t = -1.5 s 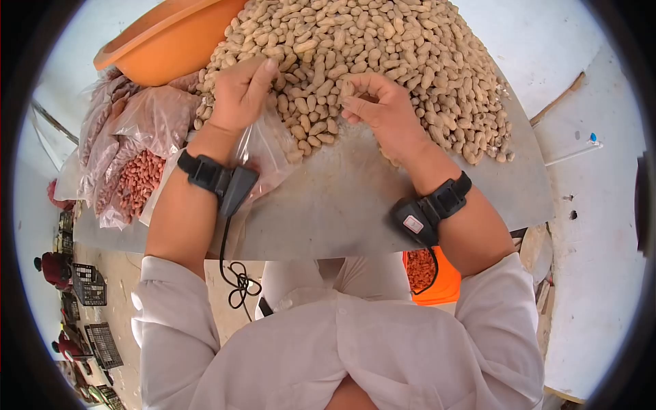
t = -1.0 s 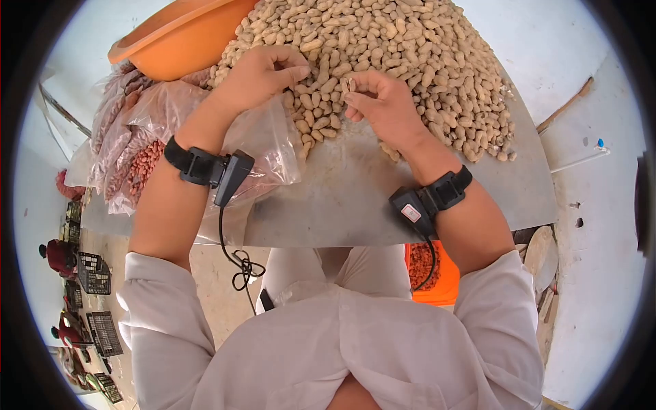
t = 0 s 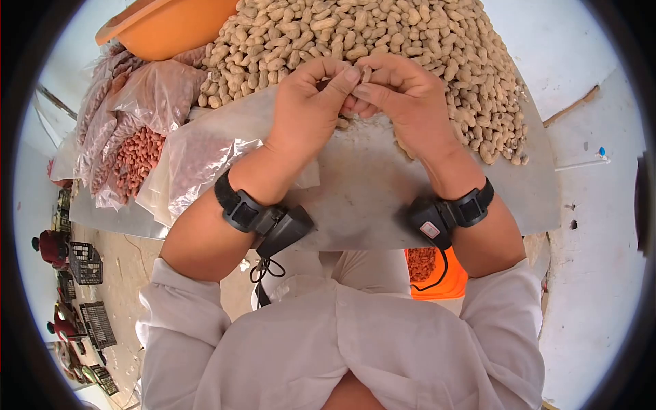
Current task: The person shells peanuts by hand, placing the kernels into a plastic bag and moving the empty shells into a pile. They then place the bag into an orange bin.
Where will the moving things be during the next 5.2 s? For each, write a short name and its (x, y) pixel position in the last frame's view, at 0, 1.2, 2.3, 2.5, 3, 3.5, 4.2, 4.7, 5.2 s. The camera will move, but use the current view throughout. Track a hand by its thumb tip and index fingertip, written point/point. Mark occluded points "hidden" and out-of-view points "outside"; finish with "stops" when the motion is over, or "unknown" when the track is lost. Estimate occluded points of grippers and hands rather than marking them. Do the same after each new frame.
peanut pod: (363, 76) (359, 87) (347, 178) stops
peanut pod: hidden hidden hidden hidden (343, 117) (362, 83) (364, 86) (357, 88) (358, 81)
left hand: (352, 70)/(357, 79) (353, 84)/(362, 90) (317, 64)/(333, 59) (327, 72)/(339, 65) (322, 66)/(335, 61) (355, 85)/(360, 83) (352, 86)/(355, 84) (355, 85)/(357, 87) (347, 76)/(350, 83)
right hand: (366, 87)/(359, 66) (366, 98)/(359, 77) (360, 116)/(359, 107) (371, 96)/(372, 89) (358, 122)/(340, 115) (367, 91)/(364, 82) (367, 91)/(362, 84) (360, 97)/(355, 82) (369, 83)/(363, 67)

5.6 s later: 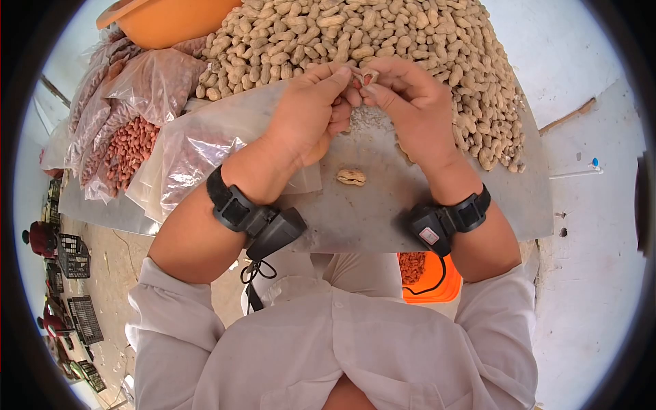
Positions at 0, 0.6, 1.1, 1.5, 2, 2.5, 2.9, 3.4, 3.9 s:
peanut pod: (364, 79) (365, 86) (355, 162) stops
peanut pod: hidden hidden hidden (348, 111) (366, 81) (364, 93) (369, 92) (370, 77) (360, 103)
left hand: (346, 70)/(356, 82) (357, 80)/(360, 97) (321, 53)/(340, 61) (331, 59)/(345, 64) (360, 86)/(363, 82) (359, 96)/(356, 98) (366, 89)/(365, 97) (352, 75)/(361, 80) (354, 91)/(358, 96)
right hand: (373, 89)/(370, 70) (378, 91)/(372, 75) (366, 146)/(361, 137) (360, 122)/(355, 113) (376, 89)/(372, 77) (372, 97)/(368, 92) (374, 96)/(360, 83) (380, 82)/(373, 66) (373, 96)/(365, 79)

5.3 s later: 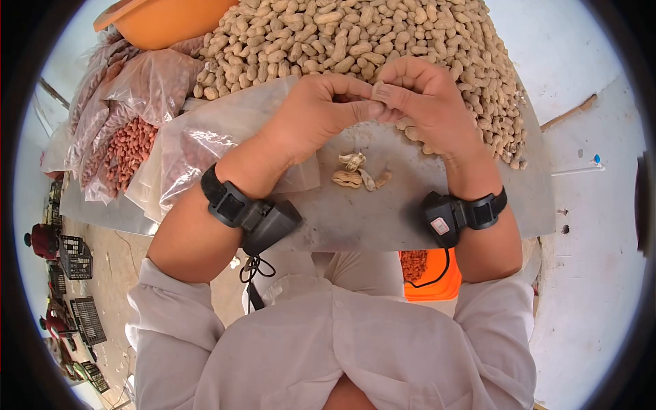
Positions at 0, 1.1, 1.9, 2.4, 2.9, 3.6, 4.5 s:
peanut pod: (378, 95) (367, 85) (356, 83) (370, 97) (369, 180) stops
peanut pod: hidden hidden hidden hidden (398, 116) (398, 120) (363, 79)
handful of red peanut kernels: hidden (334, 90) (336, 100) (339, 114) hidden hidden hidden
left hand: (378, 107)/(378, 103) (365, 96)/(361, 96) (345, 76)/(351, 85) (360, 90)/(366, 102) (369, 132)/(375, 139) (361, 91)/(372, 95) (360, 75)/(370, 77)
right hand: (384, 90)/(381, 87) (374, 82)/(363, 76) (366, 96)/(358, 79) (375, 100)/(370, 87) (400, 119)/(399, 109) (410, 122)/(406, 118) (375, 89)/(374, 82)

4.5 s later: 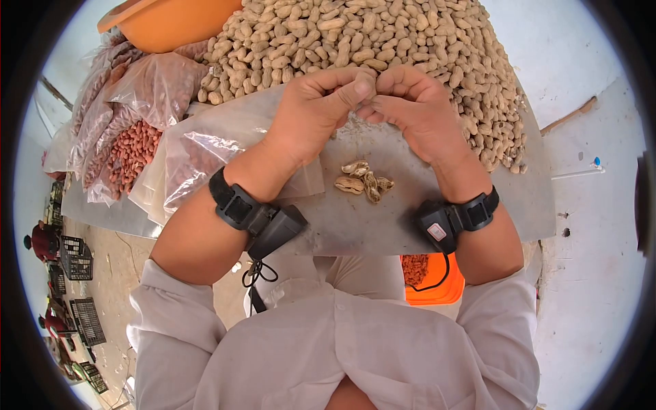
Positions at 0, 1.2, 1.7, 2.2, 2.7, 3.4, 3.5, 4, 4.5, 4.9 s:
peanut pod: (366, 86) (368, 95) (369, 89) (368, 84) (378, 87) (365, 92) (367, 93) (364, 88) (353, 88) (383, 104)
handful of red peanut kernels: hidden (339, 96) (342, 96) (338, 93) (340, 99) (342, 107) (341, 110) (344, 114) (342, 108) hidden
left hand: (364, 83)/(373, 84) (369, 93)/(364, 103) (375, 94)/(373, 98) (366, 87)/(366, 93) (360, 82)/(364, 92) (348, 78)/(357, 92) (348, 77)/(356, 94) (345, 82)/(353, 101) (341, 75)/(362, 87) (369, 96)/(383, 100)
right hand: (378, 97)/(377, 89) (374, 110)/(363, 83) (376, 108)/(367, 80) (371, 110)/(367, 80) (374, 103)/(370, 79) (378, 98)/(366, 76) (379, 101)/(366, 80) (375, 99)/(367, 79) (383, 88)/(374, 72) (404, 135)/(397, 129)

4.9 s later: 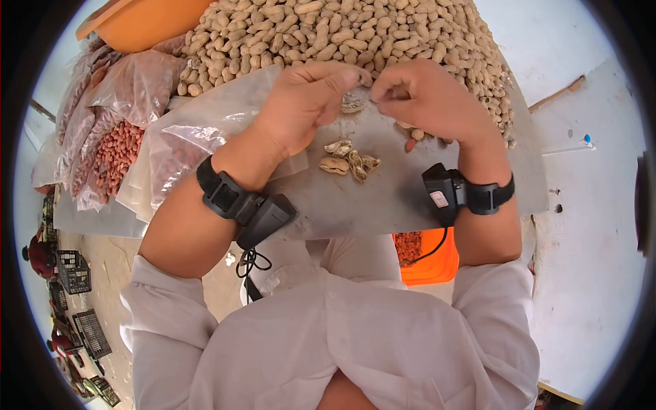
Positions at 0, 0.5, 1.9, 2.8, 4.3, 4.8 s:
peanut pod: (364, 80) (353, 111) (346, 106) (346, 106) hidden hidden
peanut pod: hidden hidden (346, 60) (347, 76) (374, 47) (353, 63)
left hand: (349, 73)/(363, 77) (361, 92)/(360, 109) (347, 65)/(354, 70) (349, 76)/(353, 89) (337, 63)/(351, 71) (326, 60)/(341, 80)
right hand: (387, 110)/(380, 105) (414, 138)/(412, 135) (360, 68)/(358, 63) (349, 93)/(340, 75) (383, 53)/(372, 32) (355, 77)/(347, 50)

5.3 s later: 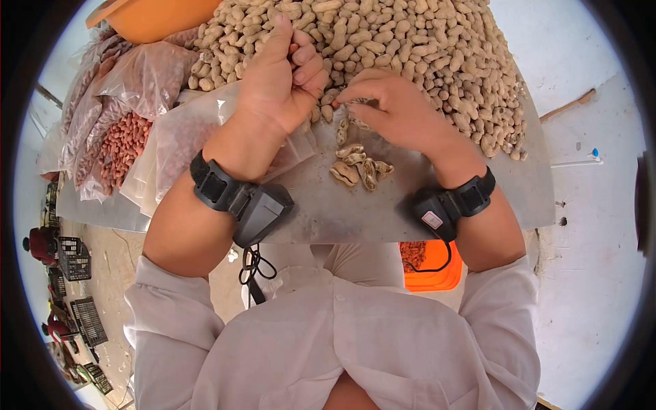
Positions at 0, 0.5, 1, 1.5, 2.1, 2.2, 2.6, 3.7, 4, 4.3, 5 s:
peanut pod: (432, 153) (432, 153) (432, 153) (434, 144) (376, 66) (377, 67) (375, 87) (380, 76) (376, 77) (369, 137) (369, 137)
peanut pod: hidden hidden hidden hidden hidden hidden hidden hidden hidden (429, 137) (410, 114)
handful of red peanut kernels: (293, 59) (299, 63) (335, 100) (335, 98) (339, 90) (340, 88) (343, 83) (340, 119) (348, 103) (335, 89) (334, 90)
left hand: (280, 17)/(298, 43) (289, 20)/(314, 40) (344, 53)/(365, 83) (354, 58)/(364, 69) (372, 73)/(377, 68) (373, 73)/(380, 71) (368, 90)/(375, 91) (364, 82)/(368, 93) (355, 72)/(365, 91) (342, 58)/(362, 71) (345, 60)/(363, 71)
right hand: (354, 108)/(346, 104) (349, 111)/(346, 109) (377, 78)/(374, 73) (440, 144)/(440, 136) (389, 78)/(384, 63) (387, 81)/(382, 66) (381, 98)/(375, 79) (386, 86)/(377, 68) (381, 90)/(375, 75) (410, 126)/(407, 112) (422, 125)/(422, 115)

